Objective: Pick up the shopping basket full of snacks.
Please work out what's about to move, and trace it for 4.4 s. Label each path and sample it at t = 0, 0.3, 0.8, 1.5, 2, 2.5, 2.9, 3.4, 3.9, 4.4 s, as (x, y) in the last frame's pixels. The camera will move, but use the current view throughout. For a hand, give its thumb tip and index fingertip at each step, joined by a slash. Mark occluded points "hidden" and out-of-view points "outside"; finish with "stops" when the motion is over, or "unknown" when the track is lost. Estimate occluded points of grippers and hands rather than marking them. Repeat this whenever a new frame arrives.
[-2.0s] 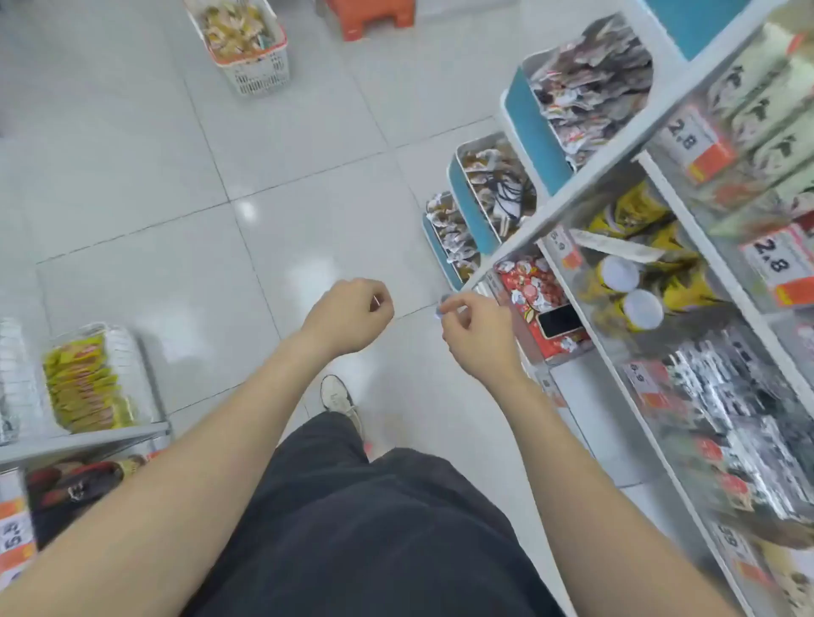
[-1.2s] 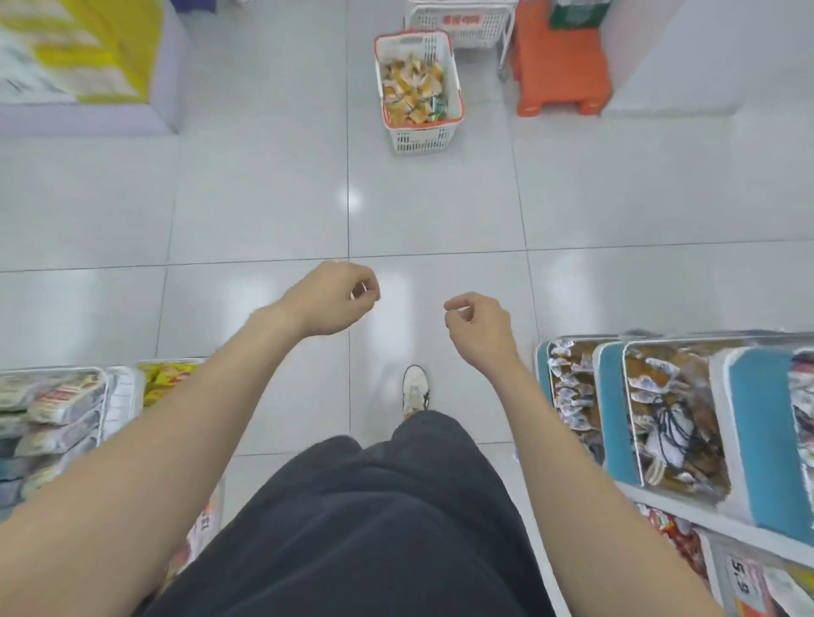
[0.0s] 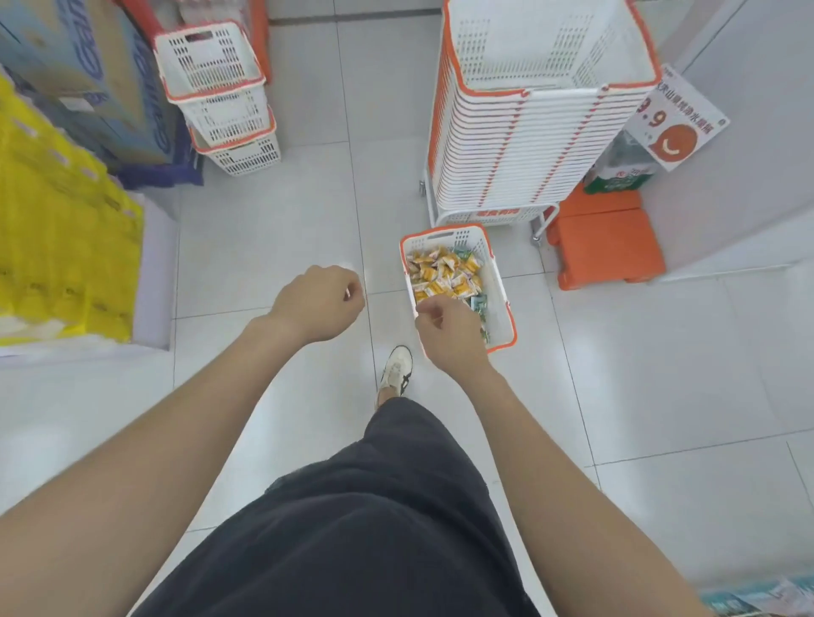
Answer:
white shopping basket with orange handles: (459, 288) (459, 288) (459, 288) (461, 305) (459, 294) (457, 291) (456, 292) (458, 292) (471, 310) (501, 429)
left hand: (353, 294)/(357, 306) (384, 192)/(383, 205) (437, 218)/(431, 226) (412, 246)/(413, 234) (439, 297)/(441, 300) (435, 297)/(452, 294) (447, 275)/(456, 281) (449, 280)/(448, 285) (474, 269)/(471, 276) (561, 415)/(538, 425)
right hand: (423, 317)/(418, 310) (446, 245)/(442, 244) (447, 251)/(446, 255) (420, 276)/(416, 281) (436, 345)/(435, 349) (446, 321)/(446, 318) (446, 289)/(437, 292) (472, 276)/(470, 272) (508, 297)/(497, 293) (534, 494)/(536, 477)

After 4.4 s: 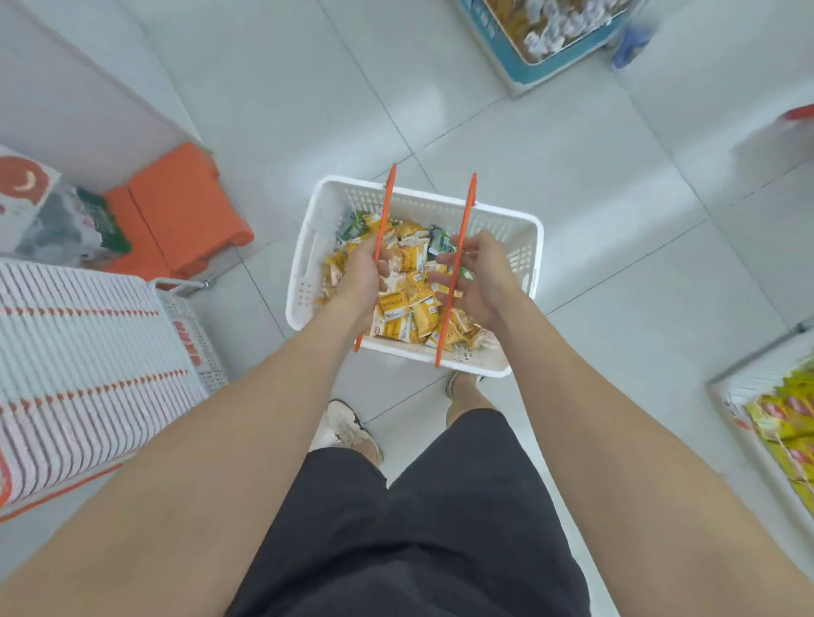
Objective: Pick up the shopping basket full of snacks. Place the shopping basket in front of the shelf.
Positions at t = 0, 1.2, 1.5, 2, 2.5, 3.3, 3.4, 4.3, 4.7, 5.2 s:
white shopping basket with orange handles: (415, 274) outside outside outside outside outside outside outside stops
left hand: (372, 240)/(393, 258) outside outside outside outside outside outside outside outside outside
right hand: (464, 244)/(446, 244) outside outside outside outside outside outside outside outside outside

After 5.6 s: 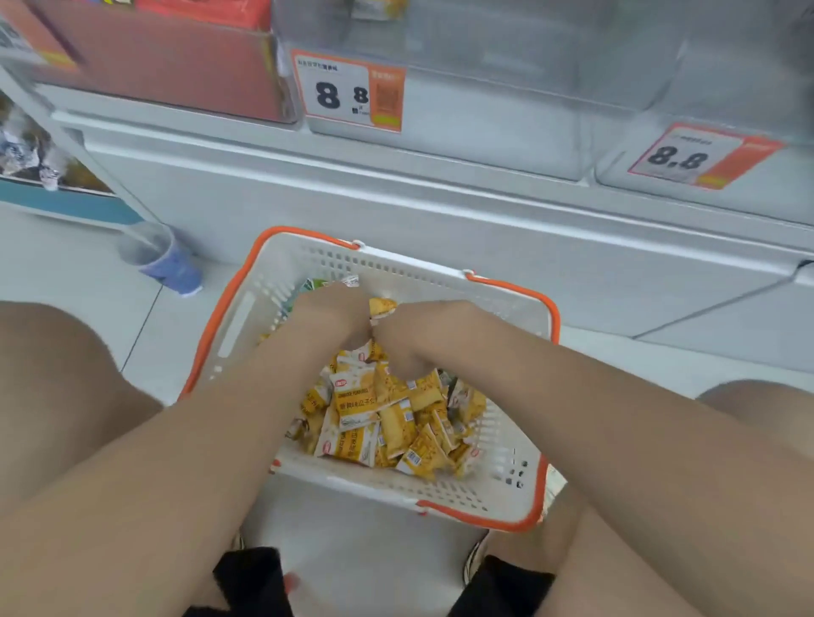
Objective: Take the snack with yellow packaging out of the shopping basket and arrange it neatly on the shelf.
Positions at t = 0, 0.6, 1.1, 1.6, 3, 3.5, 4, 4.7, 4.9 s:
yellow snack packet: hidden hidden hidden (398, 268) outside stops
left hand: (350, 320)/(351, 323) (343, 380)/(348, 367) (370, 413)/(364, 361) (411, 298)/(408, 275) (329, 100)/(330, 78) (333, 82)/(318, 56) (355, 55)/(345, 13) (353, 336)/(351, 331) (344, 335)/(359, 320)
right hand: (403, 356)/(398, 351) (389, 333)/(375, 323) (410, 310)/(400, 307) (430, 280)/(431, 260) outside outside outside (426, 320)/(414, 328) (428, 302)/(405, 308)

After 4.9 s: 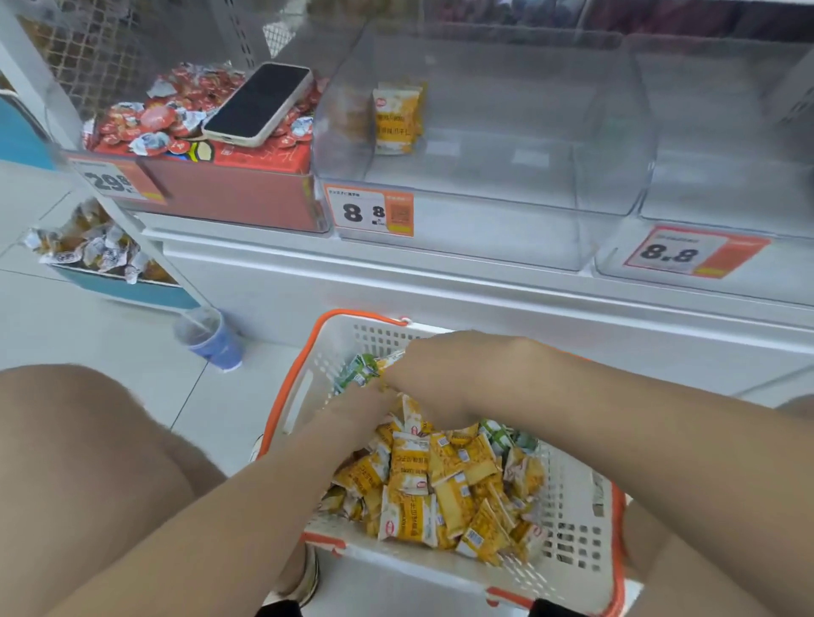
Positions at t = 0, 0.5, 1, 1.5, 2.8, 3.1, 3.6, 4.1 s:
yellow snack packet: hidden (415, 321) (425, 233) (408, 196) (403, 138) (397, 130) (394, 141) (394, 141)
left hand: (365, 415)/(379, 400) (424, 335)/(410, 329) (387, 189)/(403, 205) (369, 138)/(383, 161) (300, 153)/(336, 125) (317, 128)/(332, 114) (390, 394)/(387, 388) (332, 446)/(339, 444)
right hand: (437, 390)/(416, 395) (421, 330)/(424, 288) (414, 244)/(405, 215) (403, 214)/(413, 175) (399, 148)/(402, 139) (407, 124)/(388, 123) (414, 359)/(416, 369) (419, 422)/(417, 432)

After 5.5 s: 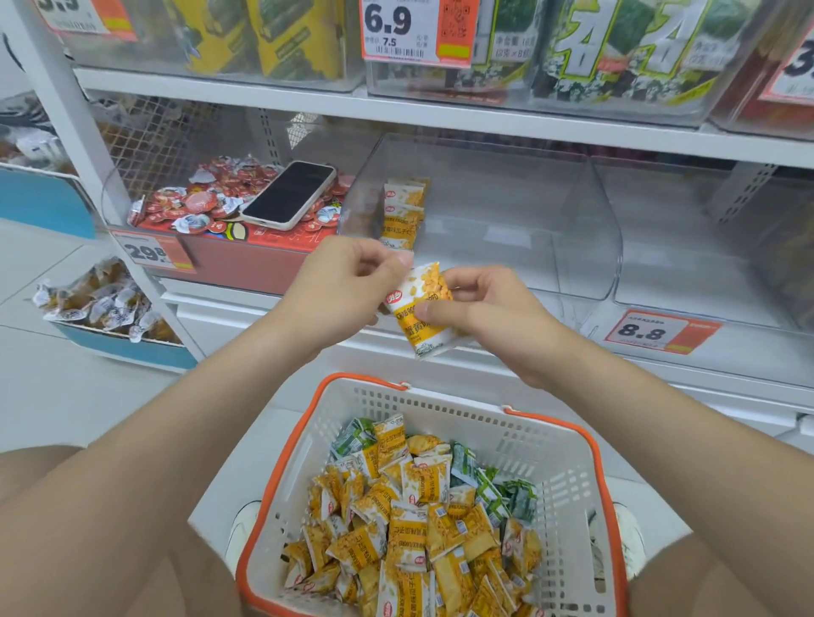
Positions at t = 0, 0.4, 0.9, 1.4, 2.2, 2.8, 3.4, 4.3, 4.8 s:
yellow snack packet: (424, 307) (425, 226) (398, 239) (395, 217) (396, 222) (396, 222) (396, 222) (396, 222) hidden
yellow snack packet: hidden hidden hidden hidden hidden hidden (410, 418) (425, 256) (393, 230)
left hand: (404, 254)/(407, 279) (374, 244)/(370, 220) (375, 246)/(364, 244) (375, 245)/(364, 247) (384, 300)/(382, 292) (355, 495)/(361, 496) (393, 388)/(403, 387) (378, 210)/(371, 242) (336, 221)/(332, 198)
right hand: (419, 311)/(415, 297) (411, 237)/(424, 226) (378, 238)/(399, 227) (392, 236)/(424, 211) (423, 306)/(412, 309) (461, 483)/(456, 496) (428, 401)/(442, 388) (417, 258)/(416, 245) (373, 229)/(398, 215)

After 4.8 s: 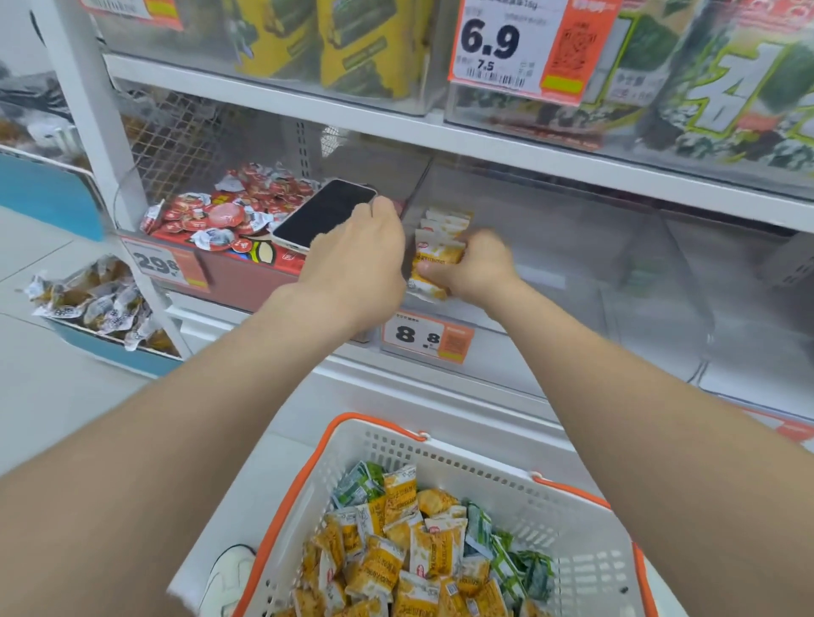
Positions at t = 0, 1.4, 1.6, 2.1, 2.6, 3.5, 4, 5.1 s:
yellow snack packet: hidden hidden hidden (431, 557) (500, 441) (512, 289) (437, 269) (448, 301)
left hand: (382, 258)/(381, 231) (372, 605)/(356, 596) (364, 609)/(366, 598) (409, 572)/(395, 552) (492, 403)/(494, 434) (474, 341)/(463, 287) (420, 320)/(448, 310) (421, 453)/(416, 434)
right hand: (415, 264)/(442, 250) (488, 614)/outside outside (488, 580)/(493, 602) (497, 440)/(504, 425) (503, 296)/(512, 277) (431, 295)/(451, 279) (475, 417)/(468, 412)

